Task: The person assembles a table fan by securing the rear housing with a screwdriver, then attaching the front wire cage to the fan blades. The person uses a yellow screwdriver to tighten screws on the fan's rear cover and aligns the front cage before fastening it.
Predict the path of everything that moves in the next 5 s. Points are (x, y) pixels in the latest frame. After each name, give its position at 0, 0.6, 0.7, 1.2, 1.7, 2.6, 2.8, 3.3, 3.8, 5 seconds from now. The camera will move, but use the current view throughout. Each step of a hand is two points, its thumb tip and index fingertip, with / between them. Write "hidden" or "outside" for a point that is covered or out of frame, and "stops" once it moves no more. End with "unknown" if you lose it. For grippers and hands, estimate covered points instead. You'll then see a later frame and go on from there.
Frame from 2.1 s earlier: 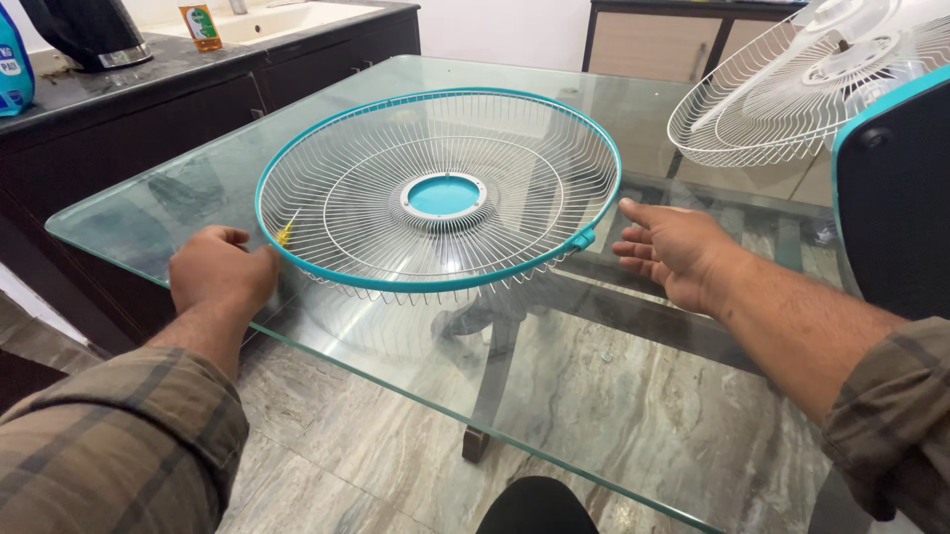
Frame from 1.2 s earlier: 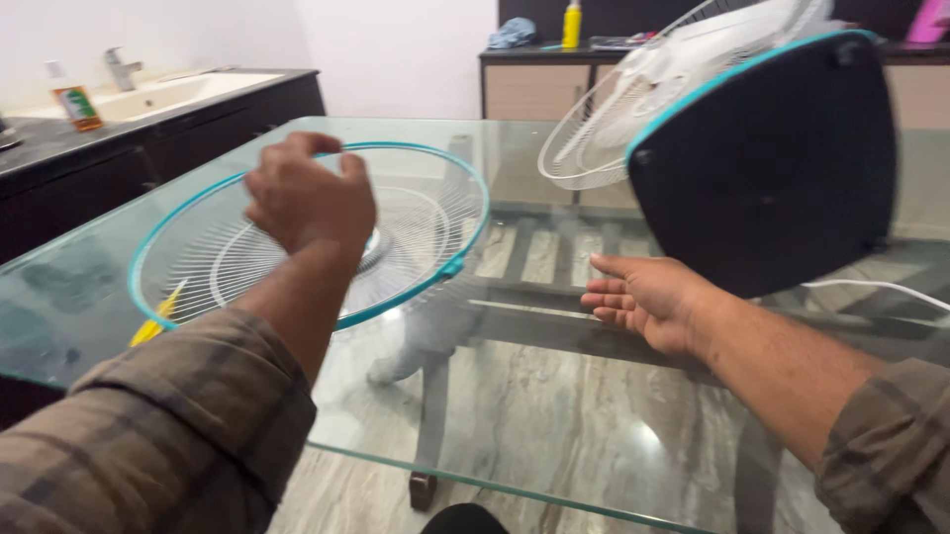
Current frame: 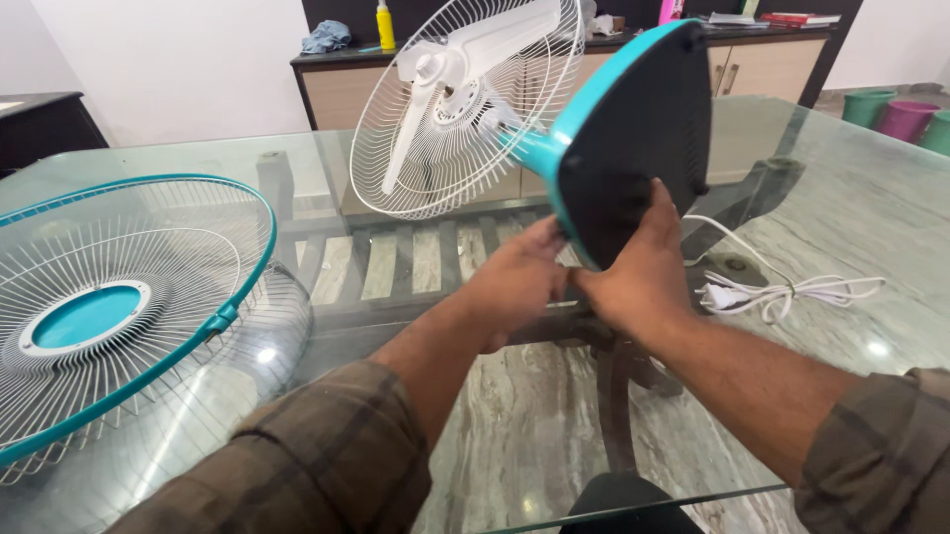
teal-rimmed front wire cage: (83, 316) (83, 316) (83, 316) (83, 316) (83, 316) (83, 316) (83, 316) (83, 316) (83, 316) (40, 290)
teal table fan with white blades: (527, 133) (533, 139) (533, 137) (540, 139) (548, 141) (563, 132) (557, 128) (525, 135) (518, 141) (518, 141)
left hand: (559, 286)/(582, 211) (426, 254)/(403, 205) (415, 272)/(399, 209) (457, 282)/(444, 228) (502, 291)/(486, 249) (388, 239)/(357, 226) (392, 239)/(347, 227) (379, 266)/(327, 255) (351, 294)/(320, 281) (66, 312)/(27, 355)
right hand: (573, 270)/(668, 181) (604, 245)/(698, 195) (623, 240)/(697, 207) (664, 246)/(701, 239) (587, 243)/(589, 257) (600, 233)/(656, 203) (584, 256)/(652, 205) (550, 281)/(629, 199) (541, 270)/(591, 203) (535, 280)/(555, 229)

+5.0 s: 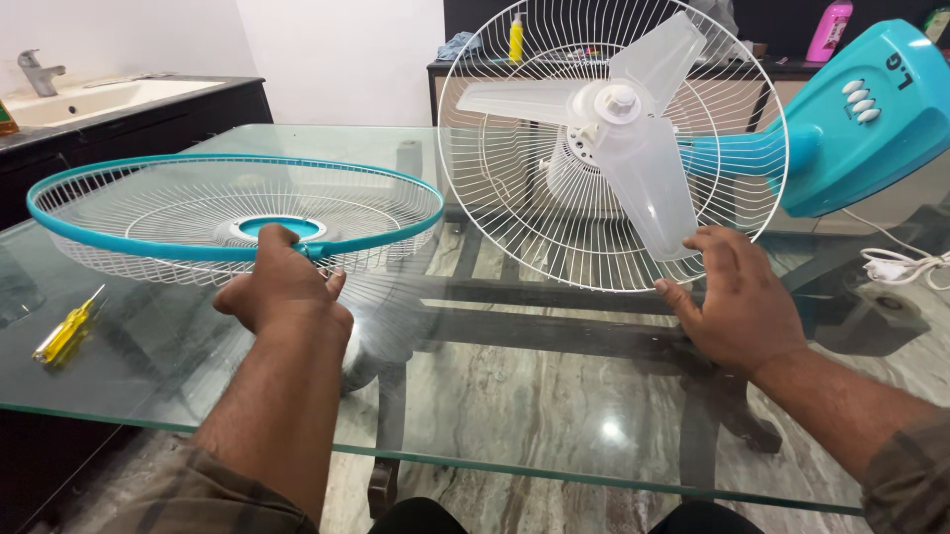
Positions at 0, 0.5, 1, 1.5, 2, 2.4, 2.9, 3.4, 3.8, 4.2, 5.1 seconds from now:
teal-rimmed front wire cage: (260, 223) (276, 224) (294, 232) (297, 235) (285, 248) stops
teal table fan with white blades: (668, 148) (668, 148) (668, 148) (668, 148) (668, 148) (667, 152) (670, 155) (672, 156) (696, 152) (745, 153) (796, 150)
left hand: (289, 239)/(254, 269) (275, 256)/(276, 280) (289, 266)/(285, 295) (295, 265)/(317, 295) (451, 249)/(445, 258) (504, 241)/(431, 199) (512, 243)/(489, 225) (523, 268)/(508, 258) (554, 281)/(519, 253) (592, 270)/(569, 254) (647, 265)/(594, 223)
right hand: (664, 288)/(694, 240) (663, 291)/(689, 248) (660, 298)/(675, 271) (658, 298)/(677, 276) (661, 298)/(677, 278) (671, 288)/(690, 276) (730, 254)/(764, 262) (740, 257)/(728, 263) (764, 254)/(757, 260) (777, 273)/(809, 254) (751, 262)/(772, 254)

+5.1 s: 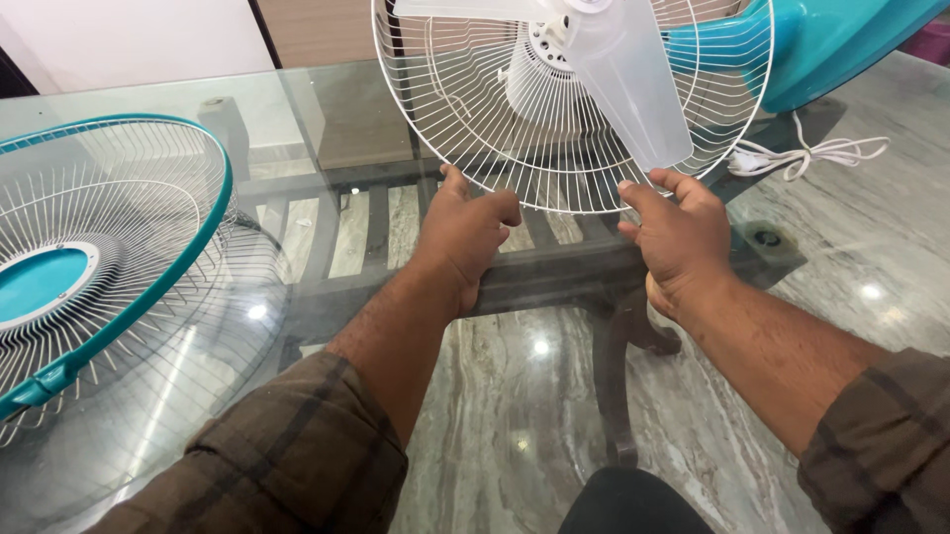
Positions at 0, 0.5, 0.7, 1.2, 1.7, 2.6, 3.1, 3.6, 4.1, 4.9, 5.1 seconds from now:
teal-rimmed front wire cage: (37, 283) (37, 283) (37, 283) (37, 283) (37, 283) (124, 255) (166, 259) (156, 259) (152, 188) (174, 167) (179, 150)
teal table fan with white blades: (653, 47) (647, 53) (638, 57) (608, 68) (588, 76) stops
left hand: (516, 211)/(457, 167) (457, 245)/(419, 201) (387, 270)/(371, 229) (251, 351)/(258, 313) (220, 362)/(138, 297) (26, 364)/outside outside (57, 349)/(94, 372) (91, 380)/(17, 350) (105, 385)/(17, 339) (103, 383)/(2, 331)
right hand: (625, 187)/(645, 172) (618, 190)/(641, 181) (613, 198)/(645, 186) (588, 217)/(621, 198) (490, 288)/(501, 276) (449, 303)/(455, 296) (442, 306)/(455, 290) (440, 306)/(456, 295) (420, 241)/(415, 237) (404, 255)/(400, 263) (410, 256)/(407, 263)

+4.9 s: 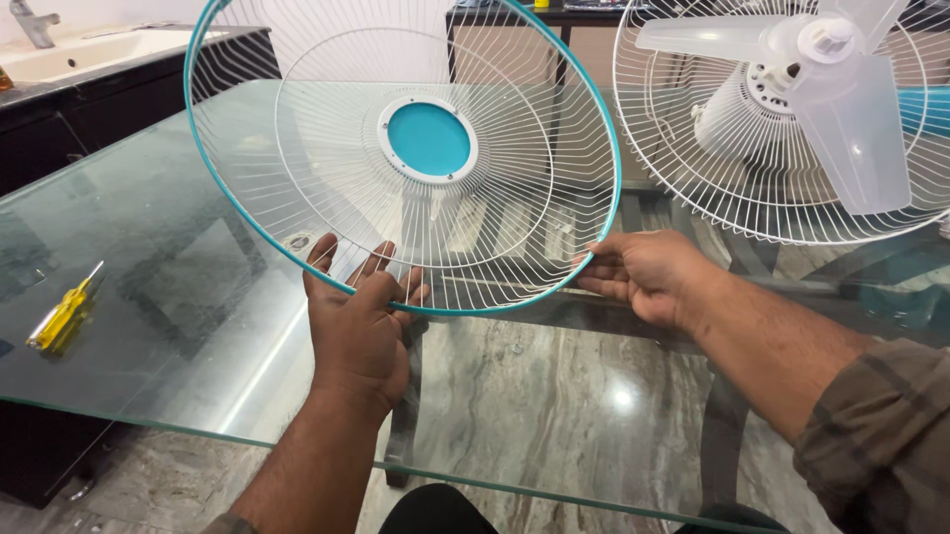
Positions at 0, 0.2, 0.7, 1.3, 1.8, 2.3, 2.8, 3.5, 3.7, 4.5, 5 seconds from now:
teal-rimmed front wire cage: (426, 139) (434, 127) (430, 154) (435, 200) (431, 201) (456, 183) (435, 192) (387, 230) (393, 232) (397, 230) (409, 227)
left hand: (390, 284)/(333, 240) (398, 280)/(335, 230) (391, 273)/(335, 241) (333, 232)/(236, 262) (529, 270)/(529, 255) (501, 313)/(506, 305) (531, 294)/(506, 308) (585, 290)/(562, 309) (590, 291)/(564, 309) (589, 267)/(567, 299) (608, 269)/(589, 296)
right hand: (597, 243)/(589, 250) (597, 247)/(592, 253) (601, 246)/(589, 256) (592, 226)/(591, 253) (579, 265)/(608, 232) (574, 280)/(579, 265) (575, 281)/(579, 264) (612, 246)/(608, 239) (606, 246)/(593, 262) (598, 250)/(586, 271) (588, 264)/(583, 283)

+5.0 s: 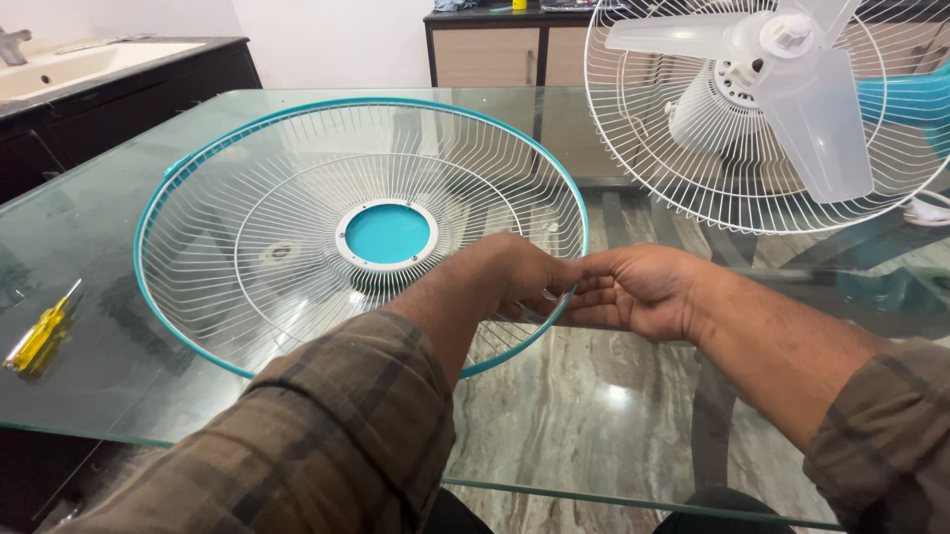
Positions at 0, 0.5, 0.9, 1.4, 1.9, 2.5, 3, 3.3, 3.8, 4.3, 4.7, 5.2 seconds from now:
teal-rimmed front wire cage: (386, 234) (391, 235) (389, 235) (394, 234) (395, 225) (397, 233) (356, 105) (247, 103) (364, 184) (354, 178) (403, 96) (363, 196)
left hand: (586, 268)/(570, 295) (577, 269)/(563, 295) (583, 260)/(561, 299) (578, 279)/(550, 299) (543, 290)/(529, 297) (561, 246)/(553, 244) outside (147, 97)/(173, 82) (342, 257)/(360, 255) (363, 228)/(333, 222) (407, 70)/(394, 26) (365, 284)/(401, 259)
right hand: (565, 263)/(562, 283) (578, 252)/(565, 273) (580, 247)/(560, 279) (567, 261)/(564, 285) (569, 252)/(562, 272) (604, 224)/(574, 259) (592, 241)/(582, 259) (586, 243)/(579, 260) (566, 261)/(568, 268) (565, 261)/(566, 269) (580, 257)/(578, 263) (605, 236)/(604, 244)

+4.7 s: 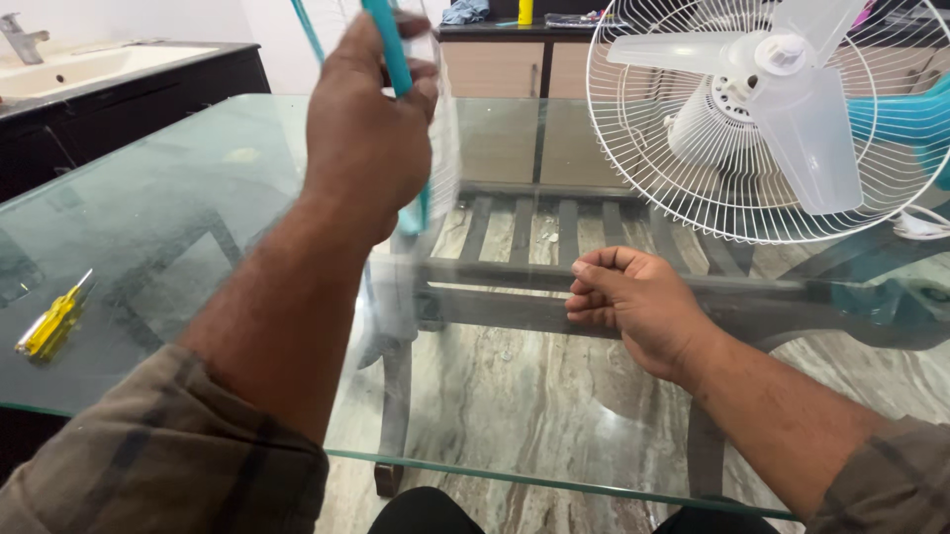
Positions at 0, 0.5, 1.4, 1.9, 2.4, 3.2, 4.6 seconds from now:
teal-rimmed front wire cage: (416, 104) (372, 199) (412, 203) (411, 203) (419, 203) stops
left hand: (421, 80)/(409, 38) (371, 285)/(407, 261) (330, 284)/(318, 237) (362, 255)/(261, 216) (409, 275)/(368, 256) (395, 286)/(373, 257) (404, 305)/(412, 296)
right hand: (581, 264)/(579, 269) (606, 244)/(604, 252) (555, 310)/(535, 237) (552, 316)/(532, 241) (565, 297)/(587, 215) (571, 301)/(595, 224) (601, 239)/(613, 234)

